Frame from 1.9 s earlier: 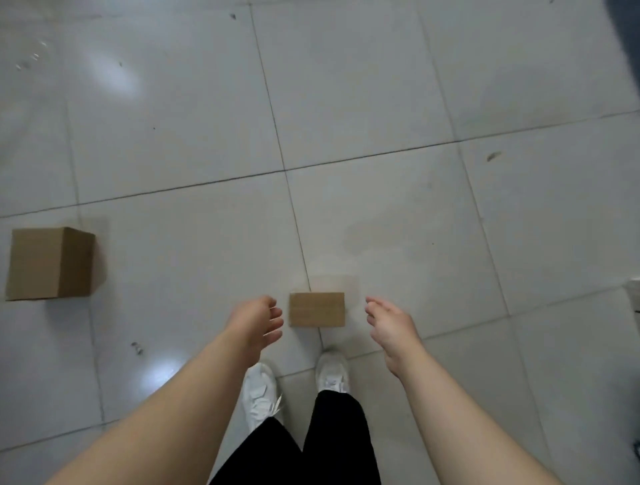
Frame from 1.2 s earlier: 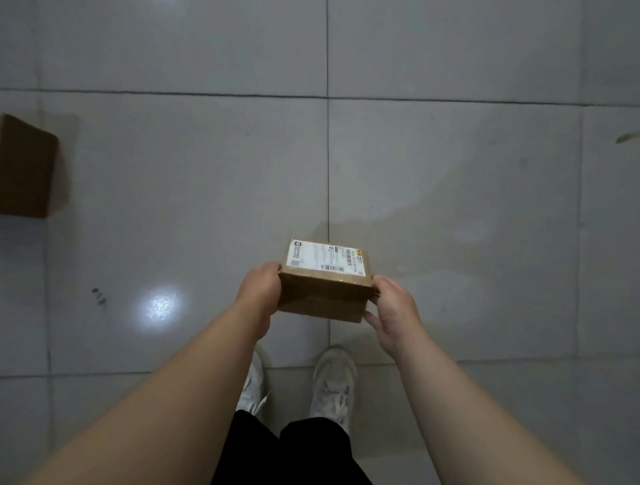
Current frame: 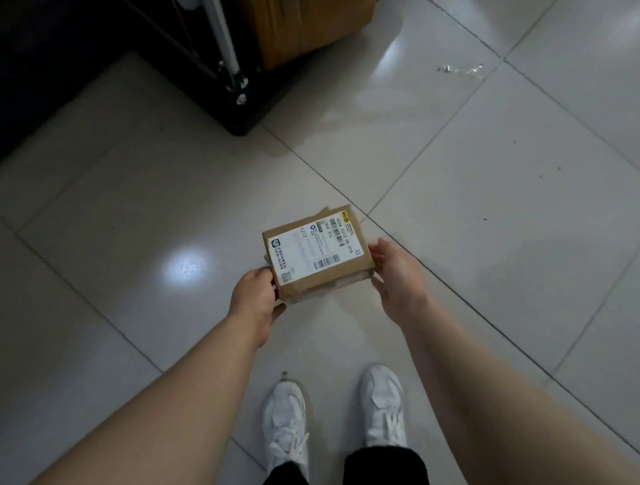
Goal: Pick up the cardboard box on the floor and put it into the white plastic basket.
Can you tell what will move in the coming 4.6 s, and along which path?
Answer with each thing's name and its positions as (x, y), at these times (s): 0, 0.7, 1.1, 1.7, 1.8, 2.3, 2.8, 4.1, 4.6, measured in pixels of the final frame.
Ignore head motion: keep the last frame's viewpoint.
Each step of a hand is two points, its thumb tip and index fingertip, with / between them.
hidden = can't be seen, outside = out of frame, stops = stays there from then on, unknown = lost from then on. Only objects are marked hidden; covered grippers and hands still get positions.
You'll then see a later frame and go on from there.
small cardboard box with white and yellow label: (318, 252) (305, 249) (258, 184) hidden hidden hidden hidden hidden hidden
cube-like cardboard box with white and blue label: (322, 291) (296, 298) (209, 243) hidden hidden hidden hidden hidden hidden
left hand: (272, 274)/(288, 271) (258, 249)/(286, 252) (160, 179)/(210, 205) unknown
right hand: (375, 246)/(360, 250) (329, 216)/(317, 235) (280, 164)/(272, 175) unknown

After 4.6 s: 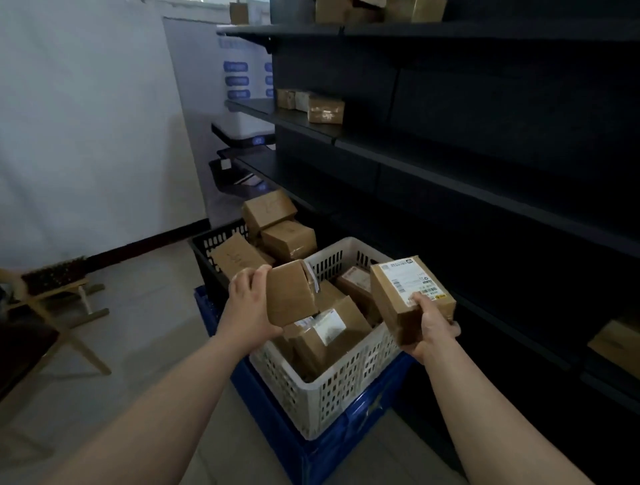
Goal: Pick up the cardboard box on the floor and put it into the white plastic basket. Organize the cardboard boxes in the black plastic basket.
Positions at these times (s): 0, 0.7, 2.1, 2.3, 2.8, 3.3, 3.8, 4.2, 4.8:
small cardboard box with white and yellow label: (410, 297) (377, 287) (373, 303) stops
cube-like cardboard box with white and blue label: (290, 292) (319, 280) (292, 283) stops
cardboard box marked 2617: (269, 211) (269, 211) (269, 211) (269, 211) (268, 205) (269, 212) (283, 195) (301, 200) (282, 193)
cardboard box marked 2614: (289, 240) (289, 240) (289, 240) (289, 240) (289, 240) (292, 237) (322, 220) (338, 232) (302, 231)
left hand: (288, 327)/(267, 264) (306, 296)/(311, 256) (241, 235)/(243, 238) (241, 223)/(245, 225) (252, 206)/(253, 199) (261, 212)/(254, 209) (277, 198)/(274, 191) (296, 199)/(294, 199) (277, 197)/(276, 196)
right hand: (409, 296)/(449, 319) (375, 272)/(400, 292) (296, 263)/(298, 268) (293, 250)/(297, 258) (287, 228)/(303, 237) (293, 226)/(307, 240) (319, 214)/(330, 232) (332, 224)/(339, 252) (293, 219)/(310, 244)

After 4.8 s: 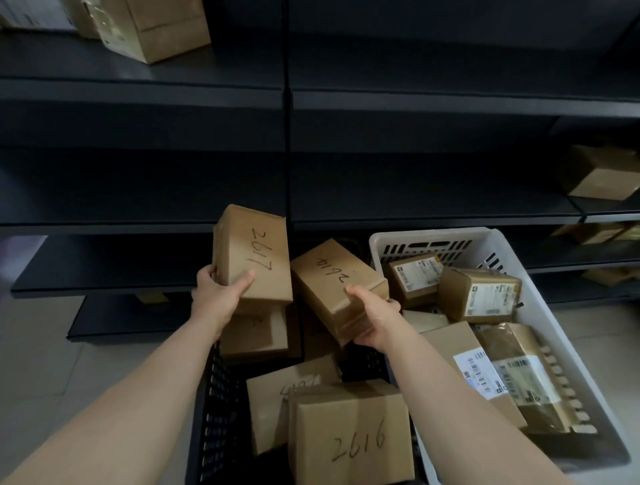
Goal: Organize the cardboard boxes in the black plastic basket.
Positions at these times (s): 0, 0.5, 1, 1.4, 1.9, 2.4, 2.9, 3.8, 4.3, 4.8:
cardboard box marked 2617: (254, 257) (255, 266) (267, 272) (302, 280) (327, 284) (323, 287) (327, 293) stops
cardboard box marked 2614: (338, 288) (329, 290) (322, 290) hidden hidden hidden hidden hidden hidden hidden
cardboard box marked 2616: (352, 436) (352, 436) (352, 436) (352, 436) (352, 436) (352, 436) (351, 440) (256, 310) (271, 308) (270, 316)
taped cardboard box marked 2613: (282, 397) (282, 397) (282, 397) (282, 397) (282, 397) (282, 397) (282, 397) (282, 397) (282, 397) (300, 401)
left hand: (253, 271)/(215, 263) (252, 281)/(217, 271) (262, 286)/(233, 281) (291, 280)/(276, 282) (304, 287)/(298, 285) (299, 320)/(288, 309) (330, 437)/(300, 384) (220, 299)/(215, 300) (239, 329)/(234, 302) (260, 390)/(245, 393)
right hand: (342, 290)/(376, 296) (323, 296)/(337, 308) (312, 272)/(324, 285) (317, 290)/(316, 286) (346, 283)/(344, 278) (341, 317)/(361, 299) (340, 422)/(349, 379) (269, 302)/(281, 328) (307, 345)/(308, 330) (337, 385)/(337, 388)

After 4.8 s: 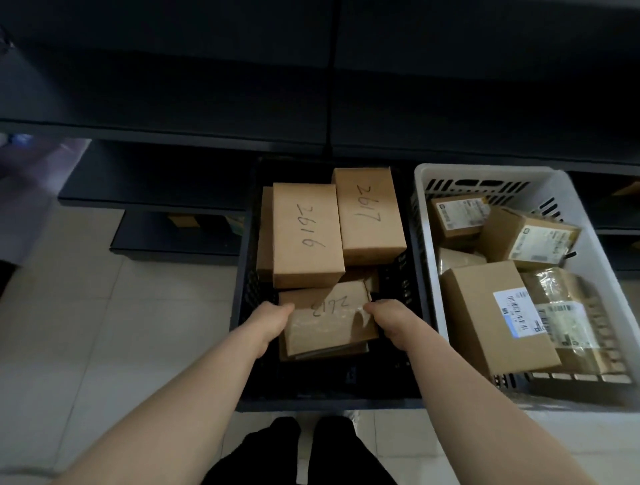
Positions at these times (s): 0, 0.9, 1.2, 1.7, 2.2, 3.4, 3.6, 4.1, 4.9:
taped cardboard box marked 2613: (328, 317) (327, 340) (342, 337) (396, 327) (379, 331) (399, 318) (398, 316) (405, 305) (401, 302)
flat cardboard box with shipping label and handwritten number: (320, 353) (320, 353) (320, 353) (312, 330) (311, 332) (319, 332) (317, 332) (312, 338) (296, 311)
left hand: (292, 302)/(276, 305) (281, 302)/(284, 320) (288, 304)/(294, 322) (289, 333)/(300, 338) (297, 323)/(298, 328) (311, 366)/(315, 306) (313, 365)/(311, 306) (344, 347)/(309, 301) (335, 340)/(284, 302)
right hand: (365, 307)/(364, 312) (351, 311)/(363, 314) (358, 300)/(370, 306) (392, 282)/(440, 271) (371, 290)/(418, 274) (387, 277)/(437, 262) (385, 275)/(434, 260) (396, 263)/(448, 251) (398, 263)/(441, 253)

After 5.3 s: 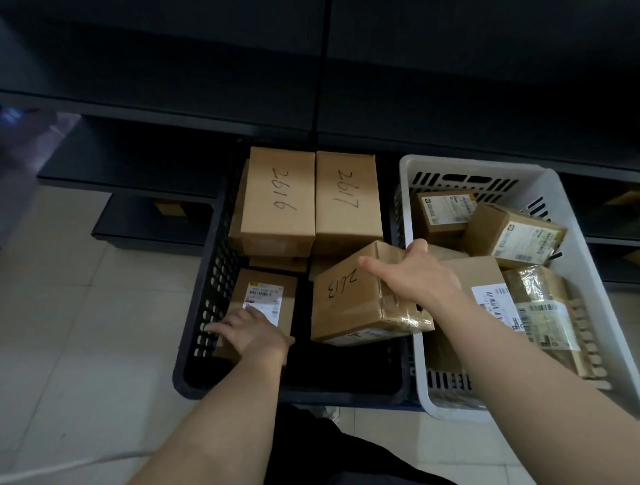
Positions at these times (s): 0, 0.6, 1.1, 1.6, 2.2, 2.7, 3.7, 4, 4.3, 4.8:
cardboard box marked 2616: (279, 200) (279, 200) (279, 200) (279, 200) (279, 200) (279, 200) (277, 193) (268, 222) (256, 274) (264, 313)
taped cardboard box marked 2613: (367, 296) (358, 295) (330, 304) (333, 312) (329, 316) (328, 323) (332, 337) stops
flat cardboard box with shipping label and handwritten number: (260, 310) (266, 321) stops
left hand: (293, 337)/(243, 306) (267, 349)/(252, 303) (281, 286)/(273, 297) (309, 293)/(286, 278) (309, 310)/(307, 303) (310, 323)/(311, 315) (245, 204)/(235, 195) (226, 204)/(237, 222) (238, 263)/(226, 264) (245, 307)/(247, 306)
right hand: (361, 255)/(407, 248) (353, 256)/(404, 250) (346, 267)/(383, 273) (361, 314)/(370, 303) (352, 332)/(356, 326) (344, 340)/(350, 331) (314, 218)/(321, 206) (299, 224)/(311, 219) (291, 276)/(302, 266) (299, 317)/(302, 304)

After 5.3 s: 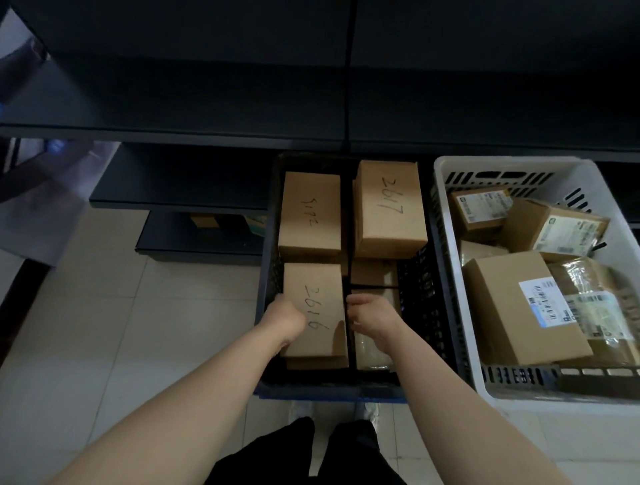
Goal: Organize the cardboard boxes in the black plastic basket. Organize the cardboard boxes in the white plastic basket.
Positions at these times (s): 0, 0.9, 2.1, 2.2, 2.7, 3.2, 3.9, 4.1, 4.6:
small cardboard box with white and yellow label: (556, 230) (556, 230) (556, 230) (556, 230) (556, 230) (556, 230) (561, 232) (561, 232) (537, 235)
cardboard box marked 2617: (390, 207) (388, 209) (386, 312) (386, 314) (390, 308) stops
left hand: (296, 311)/(295, 304) (366, 212)/(353, 202) (364, 300)/(363, 302) (366, 303)/(365, 306) (377, 275)/(382, 282) (478, 266)/(484, 271) (557, 230)/(537, 222) (564, 221)/(553, 219) (552, 216)/(529, 196)
right hand: (350, 315)/(346, 300) (418, 213)/(424, 205) (414, 309)/(409, 312) (414, 310)/(411, 311) (420, 278)/(423, 269) (563, 257)/(548, 248) outside/(630, 228) (638, 243)/(618, 228) (599, 230)/(593, 219)

